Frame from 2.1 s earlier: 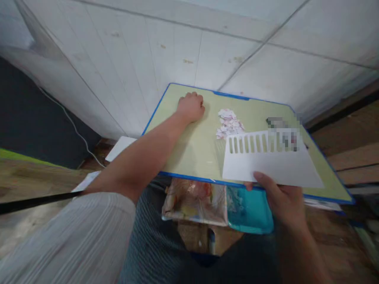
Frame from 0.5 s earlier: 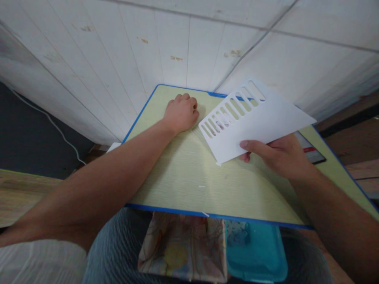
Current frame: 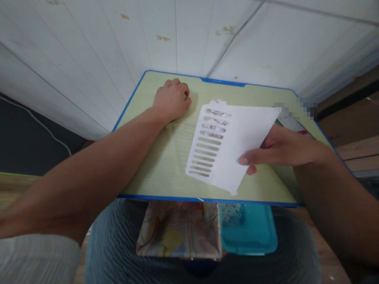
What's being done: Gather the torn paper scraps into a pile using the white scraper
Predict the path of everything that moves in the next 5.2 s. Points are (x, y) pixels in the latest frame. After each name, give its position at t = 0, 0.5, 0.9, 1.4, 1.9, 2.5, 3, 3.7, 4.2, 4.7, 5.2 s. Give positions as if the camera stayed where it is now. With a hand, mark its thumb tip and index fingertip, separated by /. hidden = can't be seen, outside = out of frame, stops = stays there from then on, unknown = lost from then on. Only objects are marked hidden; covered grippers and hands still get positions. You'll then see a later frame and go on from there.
white slotted plastic scraper: (227, 145) (231, 151) (253, 98) (240, 114) (242, 108) (276, 98) (233, 99) (244, 88) (239, 117) (260, 111) (232, 111)
pile of torn paper scraps: (216, 119) (216, 119) (216, 119) (216, 119) (216, 119) (216, 119) (206, 123) (215, 127) (207, 119) (211, 120) (211, 120)
left hand: (187, 98)/(188, 100) (195, 98)/(192, 96) (187, 97)/(187, 99) (185, 99)/(190, 99) (185, 99)/(189, 99) (184, 100)/(187, 100) (177, 94)/(185, 91) (172, 90)/(182, 86) (173, 91)/(183, 88) (174, 91)/(184, 88) (176, 91)/(185, 88)
right hand: (234, 168)/(243, 164) (240, 174)/(245, 166) (238, 124)/(249, 121) (229, 137)/(241, 137) (229, 132)/(244, 137) (266, 109)/(271, 112) (227, 114)/(231, 124) (231, 107)/(233, 116) (219, 135)/(229, 145) (235, 133)/(242, 142) (212, 134)/(223, 142)

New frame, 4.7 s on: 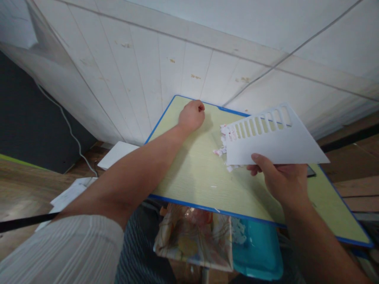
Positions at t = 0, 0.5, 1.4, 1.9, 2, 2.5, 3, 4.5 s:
white slotted plastic scraper: (271, 141) (250, 139) (268, 161) (280, 156) (273, 155) (278, 169) (286, 172) (286, 180)
left hand: (197, 113)/(204, 112) (199, 113)/(205, 112) (199, 113)/(206, 112) (200, 112)/(206, 111) (200, 112)/(206, 111) (201, 113)/(208, 112) (210, 117)/(208, 116) (211, 118)/(206, 117)
right hand: (249, 155)/(255, 163) (232, 153)/(240, 161) (248, 174)/(260, 190) (253, 169)/(259, 179) (249, 169)/(255, 179) (255, 182)/(261, 200) (262, 183)/(267, 191) (264, 190)/(273, 201)

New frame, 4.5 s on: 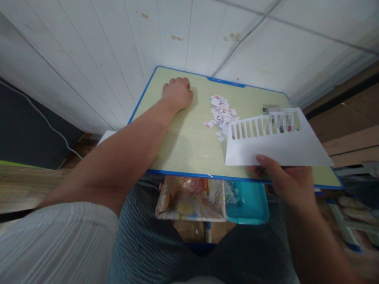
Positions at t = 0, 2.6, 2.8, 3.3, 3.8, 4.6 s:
white slotted plastic scraper: (272, 141) (281, 145) (275, 131) (269, 117) (260, 125) (289, 148)
left hand: (198, 90)/(193, 91) (191, 91)/(190, 88) (189, 93)/(191, 88) (188, 93)/(190, 89) (190, 93)/(192, 86) (204, 85)/(192, 91)
right hand: (252, 154)/(260, 163) (261, 158)/(266, 170) (254, 146)/(260, 157) (245, 132)/(251, 140) (241, 140)/(244, 152) (275, 158)/(284, 163)

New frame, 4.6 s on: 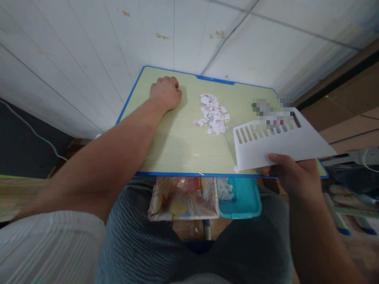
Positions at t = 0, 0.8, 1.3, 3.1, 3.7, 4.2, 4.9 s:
white slotted plastic scraper: (277, 143) (274, 147) (262, 109) (280, 131) (275, 139) (271, 139) (275, 135)
left hand: (193, 84)/(182, 90) (178, 92)/(179, 88) stops
right hand: (264, 153)/(273, 158) (266, 156)/(273, 156) (240, 126)/(243, 135) (264, 142)/(270, 145) (265, 148)/(273, 139) (262, 148)/(270, 141) unknown

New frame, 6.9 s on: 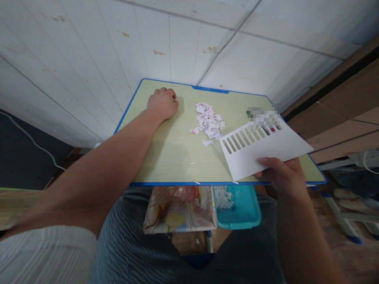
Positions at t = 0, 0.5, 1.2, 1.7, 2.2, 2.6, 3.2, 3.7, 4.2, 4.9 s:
white slotted plastic scraper: (262, 148) (264, 145) (261, 110) (240, 101) (213, 126) (234, 113) (215, 139) (213, 90) (250, 100) (254, 129)
pile of torn paper scraps: (208, 123) (208, 123) (208, 123) (207, 124) (192, 119) (198, 117) (194, 118) (209, 127) (204, 121) (207, 122)
left hand: (177, 103)/(178, 96) (177, 101)/(178, 97) (174, 102)/(175, 100) (174, 103)/(175, 100) (171, 101)/(175, 98) (168, 100)/(174, 97) stops
right hand: (255, 158)/(261, 154) (253, 155)/(261, 158) (247, 125)/(251, 127) (236, 108)/(237, 114) (208, 138)/(215, 148) (222, 125)/(227, 133) (214, 150)/(223, 156) (206, 107)/(208, 111) (232, 117)/(237, 121) (239, 144)/(244, 154)

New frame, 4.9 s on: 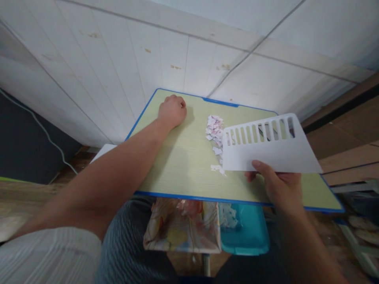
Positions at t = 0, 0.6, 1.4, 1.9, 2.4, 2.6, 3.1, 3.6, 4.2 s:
white slotted plastic scraper: (266, 147) (270, 146) (282, 150) (271, 149) (268, 155) (273, 165) (271, 167) (271, 146) (260, 153)
right hand: (249, 160)/(254, 171) (252, 158)/(255, 168) (264, 159)/(269, 162) (250, 160)/(254, 172) (251, 168)/(259, 182) (260, 175)/(268, 183) (262, 176)/(268, 176) (251, 159)/(256, 164) (241, 165)/(248, 176)

